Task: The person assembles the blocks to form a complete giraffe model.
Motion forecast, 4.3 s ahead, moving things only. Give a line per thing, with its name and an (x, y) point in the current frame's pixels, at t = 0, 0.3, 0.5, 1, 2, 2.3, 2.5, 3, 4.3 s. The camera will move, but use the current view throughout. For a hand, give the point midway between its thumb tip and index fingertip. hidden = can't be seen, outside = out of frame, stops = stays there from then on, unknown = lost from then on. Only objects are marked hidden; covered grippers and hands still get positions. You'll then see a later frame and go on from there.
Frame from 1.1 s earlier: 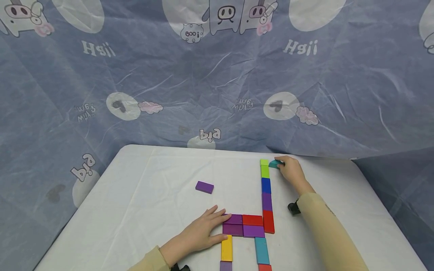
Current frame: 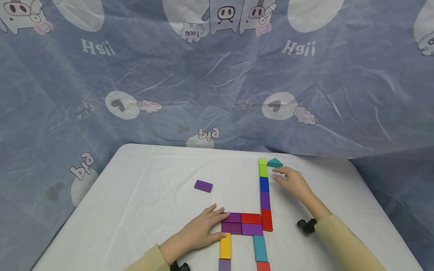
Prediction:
purple rectangular block: (203, 186) (203, 186) (203, 186) (203, 186) (203, 186) (204, 186) (204, 187) (207, 197) (211, 219)
right hand: (278, 174) (272, 190) (271, 194) (271, 196) unknown

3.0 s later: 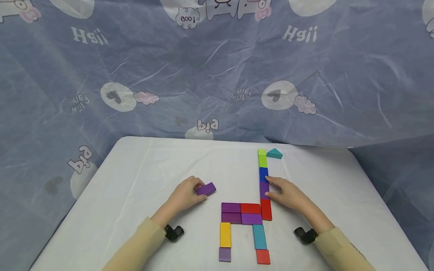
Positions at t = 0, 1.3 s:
purple rectangular block: (206, 190) (210, 211)
left hand: (210, 194) (214, 215)

